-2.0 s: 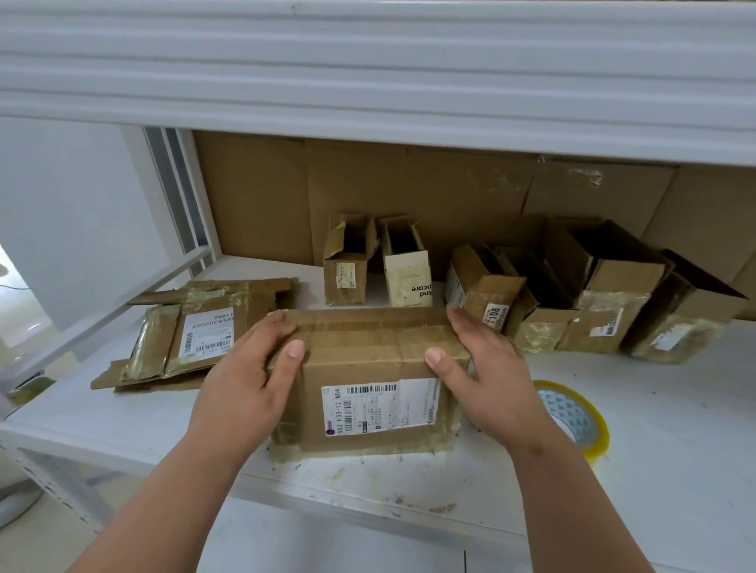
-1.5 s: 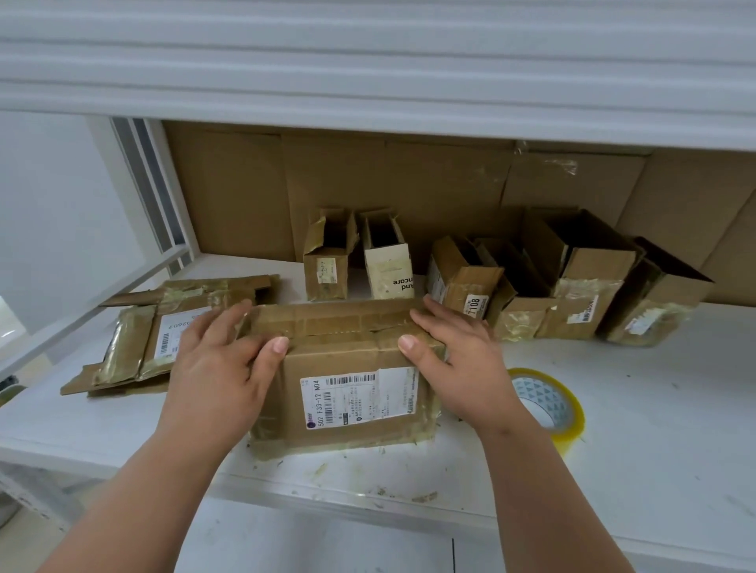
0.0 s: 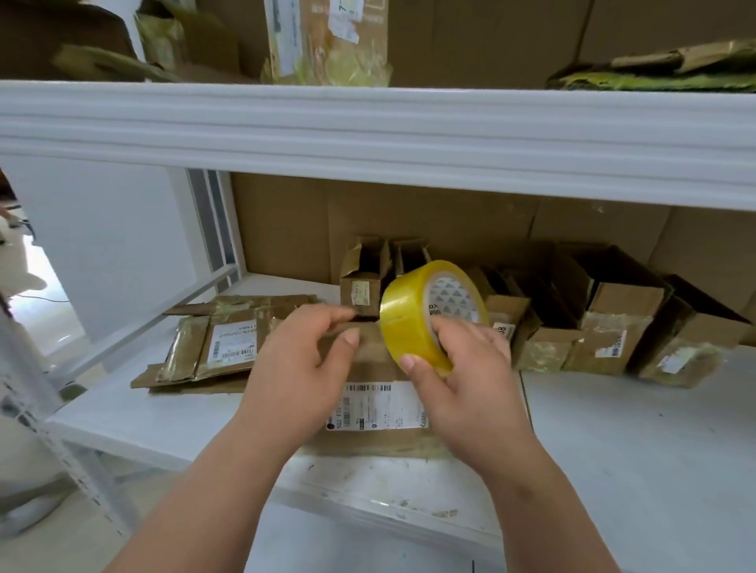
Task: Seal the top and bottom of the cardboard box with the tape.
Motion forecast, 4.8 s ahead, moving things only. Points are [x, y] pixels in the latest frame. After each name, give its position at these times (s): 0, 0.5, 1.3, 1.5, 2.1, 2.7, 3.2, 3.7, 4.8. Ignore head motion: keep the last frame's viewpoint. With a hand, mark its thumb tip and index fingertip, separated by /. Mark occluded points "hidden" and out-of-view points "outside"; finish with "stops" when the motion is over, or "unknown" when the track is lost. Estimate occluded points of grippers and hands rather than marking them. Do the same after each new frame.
yellow roll of packing tape: [432, 317] [391, 296] [332, 295] [335, 312] [370, 316] [383, 326] [422, 335] [491, 314] [525, 327]
left hand: [353, 326]/[358, 308] [337, 293]/[344, 304] [267, 261]/[277, 273] [272, 280]/[282, 290] [258, 292]/[270, 302] [251, 296]/[262, 304] [252, 307]/[257, 309] [256, 306]/[261, 306] [258, 316]/[258, 314]
right hand: [402, 346]/[405, 339] [360, 326]/[371, 321] [351, 301]/[361, 311] [346, 315]/[355, 322] [363, 329]/[386, 317] [388, 328]/[397, 325] [445, 332]/[441, 340] [468, 292]/[479, 306] [519, 296]/[504, 303]

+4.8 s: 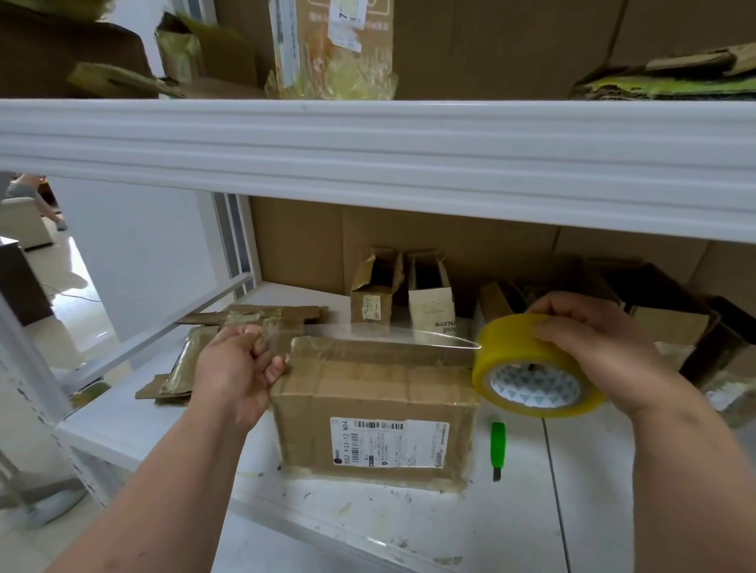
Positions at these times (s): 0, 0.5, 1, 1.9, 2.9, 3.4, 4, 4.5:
brown cardboard box with white shipping label: [376, 412] [376, 412] [376, 412] [379, 410] [355, 380] [363, 378] [407, 377] [409, 384]
yellow roll of packing tape: [539, 366] [534, 370] [532, 388] [525, 410] [520, 435] [499, 461] [482, 477] [468, 533]
left hand: [257, 334]/[255, 333] [262, 333]/[267, 331] [273, 352]/[278, 355] [319, 344]/[313, 356] [466, 411]/[459, 342] [447, 416]/[448, 366] [420, 406]/[446, 376] [412, 399]/[441, 377]
right hand: [534, 327]/[518, 333] [510, 329]/[511, 330] [505, 342]/[506, 343] [508, 357]/[501, 366] [520, 394]/[510, 387] [516, 435]/[491, 403] [486, 497]/[470, 427] [475, 520]/[456, 507]

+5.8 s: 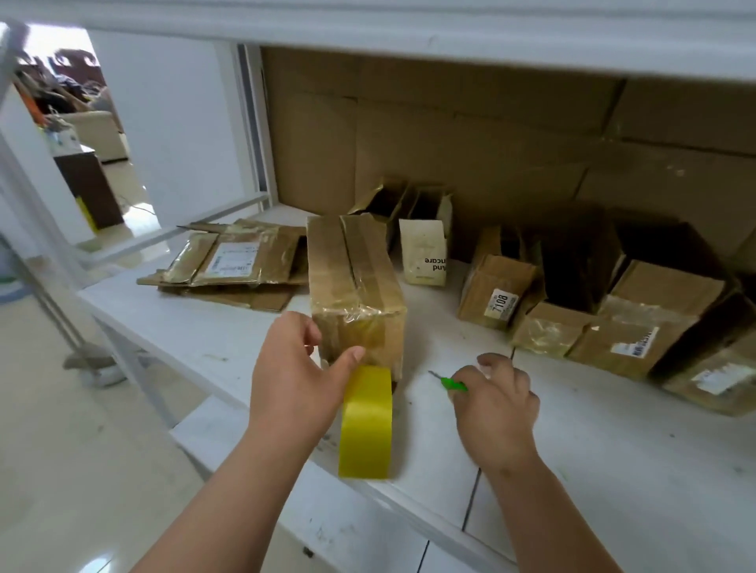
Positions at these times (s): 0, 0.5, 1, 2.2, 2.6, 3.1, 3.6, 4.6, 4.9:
brown cardboard box with white shipping label: [356, 295] [356, 295] [356, 295] [356, 295] [356, 295] [356, 295] [386, 279] [368, 274] [367, 271]
yellow roll of packing tape: [366, 422] [363, 422] [365, 424] [365, 416] [362, 414] [376, 390] [361, 389] [355, 370] [367, 351]
green utility knife: [452, 384] [400, 352] [379, 361] [461, 351] [450, 385] [463, 389] stops
left hand: [361, 348]/[320, 342] [358, 361]/[354, 352] [358, 360]/[357, 360] [352, 351]/[357, 360] [356, 351]/[361, 356] [375, 338]/[372, 343] [366, 330]/[361, 339] [346, 314]/[354, 313] [354, 291]/[360, 299]
right hand: [458, 385]/[452, 379] [410, 359]/[387, 330] [376, 360]/[368, 356] [452, 348]/[442, 344] [468, 387]/[452, 384] [413, 307]/[421, 267] [397, 314]/[412, 285] [408, 355]/[411, 347] [337, 400]/[346, 381]

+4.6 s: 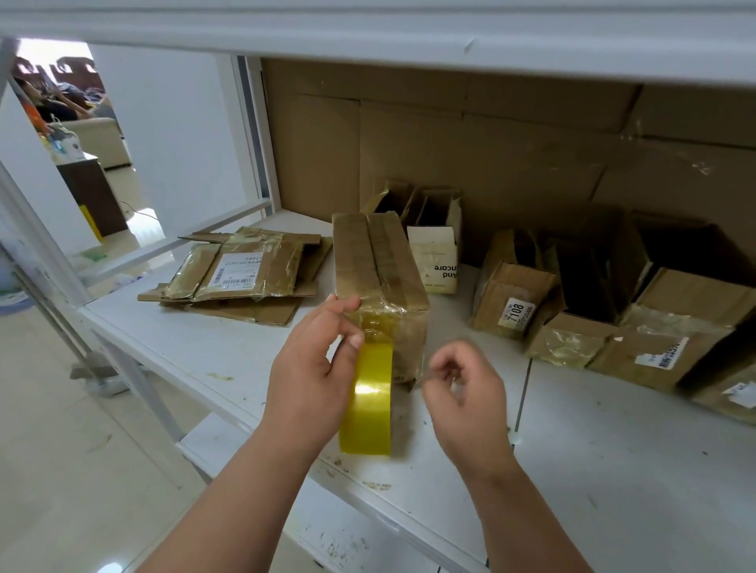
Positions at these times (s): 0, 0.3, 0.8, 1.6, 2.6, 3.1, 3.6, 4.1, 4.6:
brown cardboard box with white shipping label: [378, 289] [377, 287] [378, 294] [378, 294] [378, 294] [378, 294] [377, 289] [354, 289] [356, 289]
yellow roll of packing tape: [367, 396] [380, 378] [423, 393] [489, 353] [486, 287] [479, 310] [465, 321] [405, 361] [398, 355]
left hand: [356, 335]/[365, 334] [364, 313]/[372, 323] [308, 285]/[318, 290] [315, 274]/[318, 283] [312, 285]/[312, 296] [334, 311]/[336, 329] [322, 277]/[337, 282] [328, 297]/[304, 269] [338, 297]/[335, 293]
right hand: [424, 377]/[426, 369] [350, 433]/[358, 407] [421, 408]/[439, 405] [511, 333]/[486, 331] [463, 243]/[459, 251] [456, 265]/[453, 274] [446, 272]/[445, 285] [410, 344]/[394, 341] [404, 327]/[397, 342]

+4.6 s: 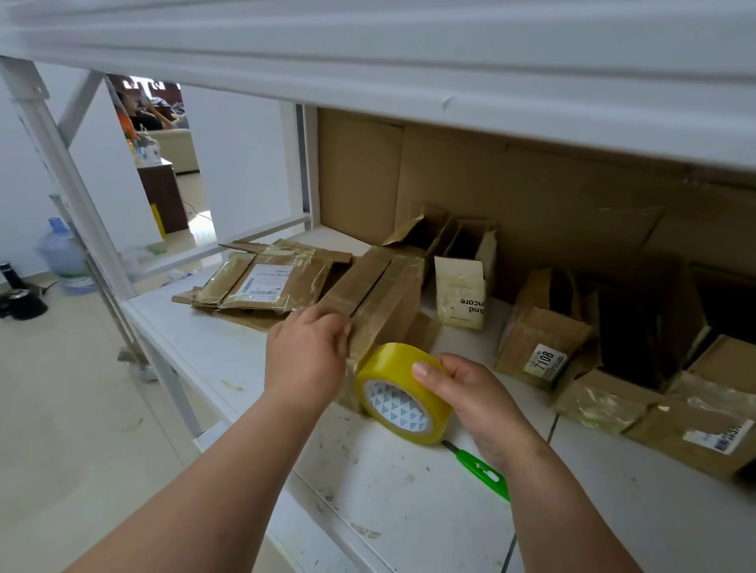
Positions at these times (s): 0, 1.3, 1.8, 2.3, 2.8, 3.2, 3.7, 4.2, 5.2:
yellow roll of packing tape: [404, 393] [402, 435] [407, 440] [398, 432] stops
green utility knife: [481, 471] [481, 471] [478, 393] [395, 359] [379, 359] [386, 353] [385, 356] [378, 354] [423, 392]
left hand: [352, 322]/[351, 317] [369, 367]/[344, 314] [364, 376]/[338, 314] [365, 369]/[333, 309] [363, 370]/[333, 312] [361, 371]/[336, 313] [373, 363]/[335, 309] [370, 366]/[338, 311] [362, 375]/[330, 307]
right hand: [413, 365]/[406, 378] [468, 432]/[458, 416] [473, 403]/[487, 405] [380, 355]/[385, 363] [365, 352]/[374, 358] [377, 351]/[378, 341] [378, 362]/[367, 355] [375, 351]/[363, 352] [423, 380]/[422, 374]

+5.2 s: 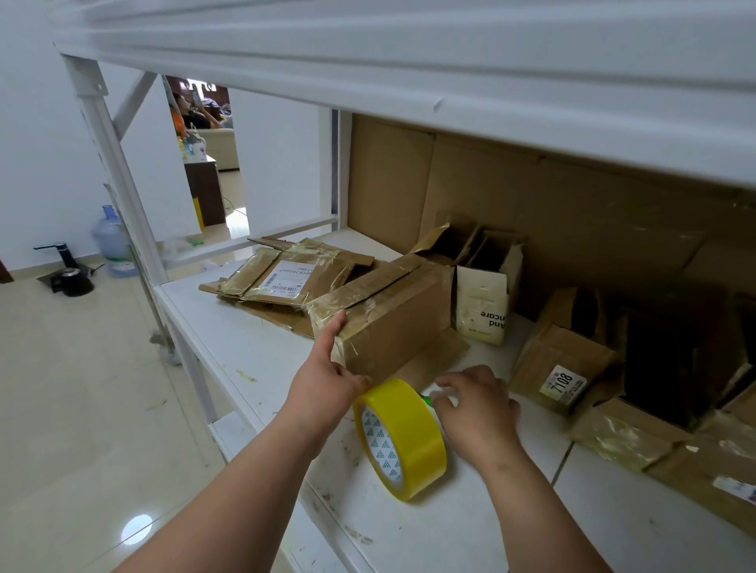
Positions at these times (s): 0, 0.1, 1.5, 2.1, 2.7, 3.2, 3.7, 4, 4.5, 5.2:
brown cardboard box with white shipping label: [390, 321] [389, 319] [369, 322] [377, 324] [369, 322] [369, 319] [365, 317] [366, 319] [361, 311] [335, 363]
yellow roll of packing tape: [399, 438] [400, 438] [417, 442] [430, 394] [387, 366] [387, 361] [389, 357] [392, 362] [385, 373] [448, 421]
left hand: [370, 378]/[344, 307] [373, 377]/[346, 306] [330, 333]/[321, 289] [369, 352]/[370, 322] [353, 351]/[361, 323] [346, 345]/[360, 327] [330, 332]/[336, 292] [316, 319]/[331, 292] [366, 361]/[340, 294] [270, 390]/[307, 310]
right hand: [432, 390]/[432, 384] [417, 372]/[414, 382] [430, 385]/[427, 384] [426, 345]/[450, 352] [348, 350]/[409, 335] [346, 352]/[408, 334] [350, 349]/[406, 329] [371, 352]/[414, 336] [374, 363]/[404, 346] [451, 397]/[485, 392]

